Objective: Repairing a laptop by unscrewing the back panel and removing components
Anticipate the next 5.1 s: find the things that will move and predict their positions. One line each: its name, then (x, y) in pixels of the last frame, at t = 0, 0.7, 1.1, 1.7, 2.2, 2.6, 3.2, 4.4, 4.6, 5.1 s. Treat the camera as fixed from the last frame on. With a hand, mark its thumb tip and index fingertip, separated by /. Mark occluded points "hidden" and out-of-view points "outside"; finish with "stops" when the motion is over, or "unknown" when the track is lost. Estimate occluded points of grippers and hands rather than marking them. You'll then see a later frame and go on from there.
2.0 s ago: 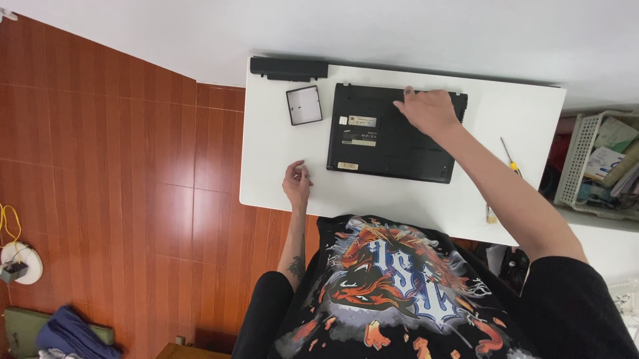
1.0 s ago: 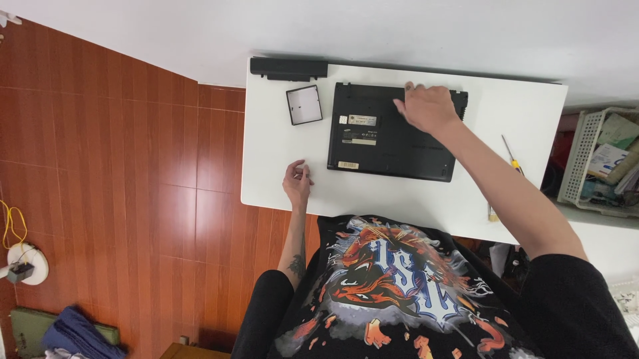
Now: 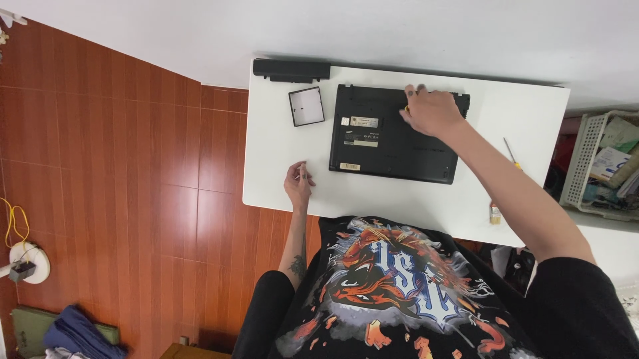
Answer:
red and yellow screwdriver: (407, 108) (406, 107) (408, 108) (408, 109) (419, 122) (428, 133) (414, 204) stops
left hand: (301, 166)/(304, 164) (301, 166)/(304, 164) (302, 164)/(304, 162) (295, 122)/(292, 113) (286, 120)/(291, 117) (287, 115)/(291, 114) (286, 122)/(291, 117) (282, 121)/(288, 122) stops
right hand: (405, 115)/(413, 94) (413, 110)/(415, 93) (413, 111)/(416, 99) (411, 112)/(416, 97) (409, 109)/(411, 91) (430, 130)/(438, 129) (418, 201)/(418, 200) stops

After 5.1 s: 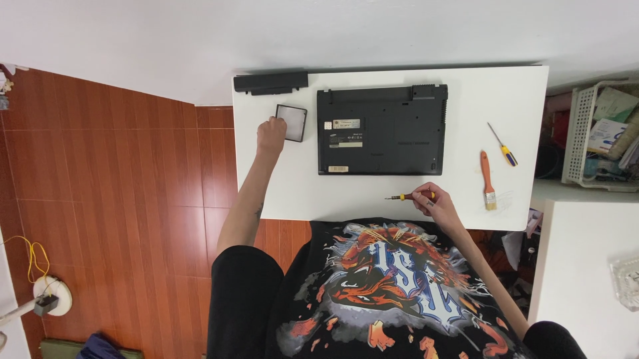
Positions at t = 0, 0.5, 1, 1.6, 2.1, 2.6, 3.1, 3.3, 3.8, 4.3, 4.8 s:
red and yellow screwdriver: (409, 196) (410, 197) (408, 197) (407, 199) (406, 197) (406, 197) (399, 173) (398, 176) (404, 184) (407, 195) (398, 143)
left hand: (272, 136)/(277, 135) (271, 137)/(275, 125) (274, 128)/(275, 126) (270, 133)/(270, 134) (275, 134)/(274, 128) (272, 133)/(274, 133) (359, 172)/(358, 166) (376, 183)/(373, 175) (374, 187)/(375, 182) (378, 199)/(381, 194) (364, 172)/(348, 148)
right hand: (413, 194)/(413, 193) (414, 194)/(414, 194) (412, 195)/(412, 194) (411, 195)/(411, 194) (409, 193)/(409, 193) (409, 195)/(410, 194) (403, 174)/(404, 167) (402, 177)/(403, 170) (408, 184)/(409, 178) (411, 196)/(409, 188) (400, 145)/(404, 133)

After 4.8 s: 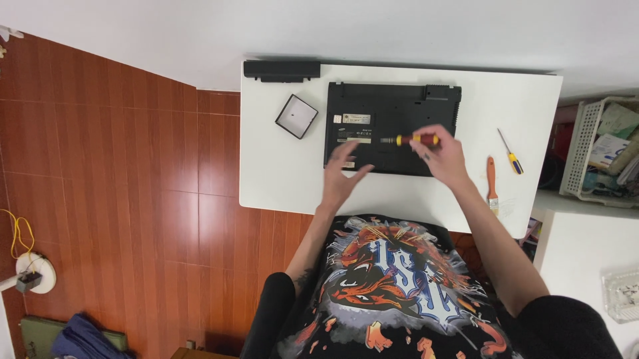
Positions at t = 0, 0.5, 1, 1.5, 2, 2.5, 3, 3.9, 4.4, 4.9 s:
red and yellow screwdriver: (409, 140) (375, 98) (365, 102) (365, 101) (366, 100) hidden hidden (365, 101) stops
left hand: (373, 167)/(359, 141) (294, 182)/(280, 170) stops
right hand: (412, 141)/(417, 130) (376, 105)/(378, 97) (367, 104)/(369, 98) (364, 100)/(369, 85) (367, 103)/(370, 84) (359, 99)/(367, 91) (365, 104)/(361, 86) (366, 104)/(368, 86) (362, 105)/(364, 93) (361, 103)/(366, 86)

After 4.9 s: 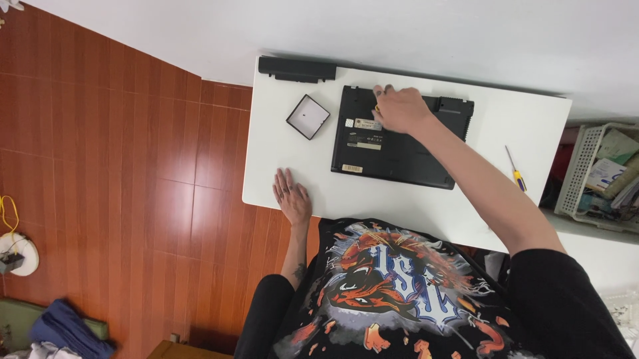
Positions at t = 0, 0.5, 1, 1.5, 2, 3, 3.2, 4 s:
red and yellow screwdriver: (377, 108) (378, 108) (378, 108) hidden hidden hidden hidden (404, 177)
left hand: (299, 185)/(287, 169) (299, 185)/(288, 169) (299, 186)/(287, 170) (299, 186)/(287, 169) (299, 186)/(287, 169) (299, 186)/(287, 169) (299, 186)/(287, 169) (302, 165)/(295, 154)
right hand: (377, 111)/(382, 94) (379, 115)/(382, 102) (377, 111)/(381, 90) (379, 112)/(384, 98) (385, 113)/(377, 101) (385, 113)/(382, 101) (384, 105)/(388, 94) (409, 175)/(409, 179)

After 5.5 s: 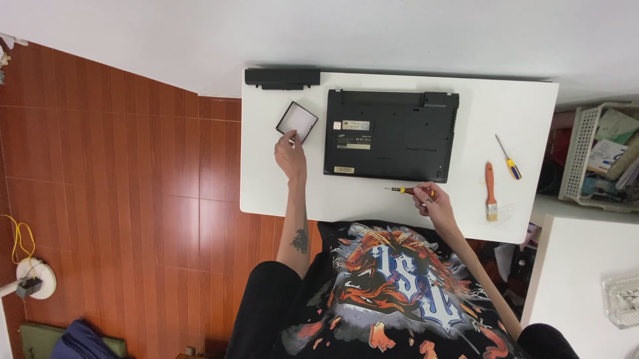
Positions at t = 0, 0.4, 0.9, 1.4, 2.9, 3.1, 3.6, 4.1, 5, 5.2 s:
red and yellow screwdriver: (409, 190) (413, 193) (411, 196) (411, 198) (405, 184) (406, 186) (408, 182) (447, 97) (440, 97) (438, 97)
left hand: (295, 139)/(295, 133) (313, 144)/(308, 142) (296, 137)/(293, 134) (297, 125)/(298, 120) (377, 186)/(376, 175) (378, 189)/(377, 179) (381, 183)/(381, 173) (366, 175)/(363, 165) (360, 174)/(356, 166) (359, 172)/(354, 163)
right hand: (416, 189)/(415, 189) (418, 192)/(417, 193) (415, 193)/(415, 195) (417, 196)/(416, 197) (412, 184)/(411, 182) (410, 186)/(411, 180) (413, 184)/(413, 178) (448, 99)/(453, 96) (431, 96)/(442, 93) (435, 96)/(449, 96)

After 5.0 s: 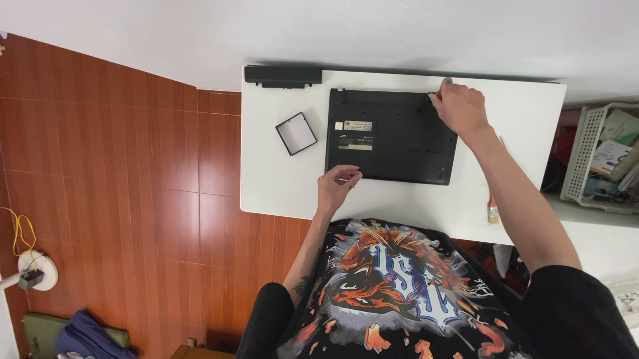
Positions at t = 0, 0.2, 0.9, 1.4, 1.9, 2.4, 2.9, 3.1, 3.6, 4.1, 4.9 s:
red and yellow screwdriver: (445, 98) (444, 98) (413, 184) (407, 184) (361, 91) (337, 82) hidden hidden hidden hidden hidden
left hand: (361, 176)/(358, 168) (361, 175)/(356, 166) (385, 184)/(382, 172) (379, 187)/(379, 176) (314, 164)/(307, 155) (309, 180)/(296, 165) (308, 181)/(295, 165) (306, 180)/(294, 165) stops
right hand: (436, 97)/(447, 94) (440, 98)/(455, 98) (419, 183)/(418, 179) (412, 184)/(412, 176) (361, 96)/(363, 88) (335, 86)/(338, 81) (331, 89)/(334, 78) (330, 85)/(328, 63) (323, 82)/(336, 70) (326, 88)/(323, 75) (323, 84)/(334, 72)

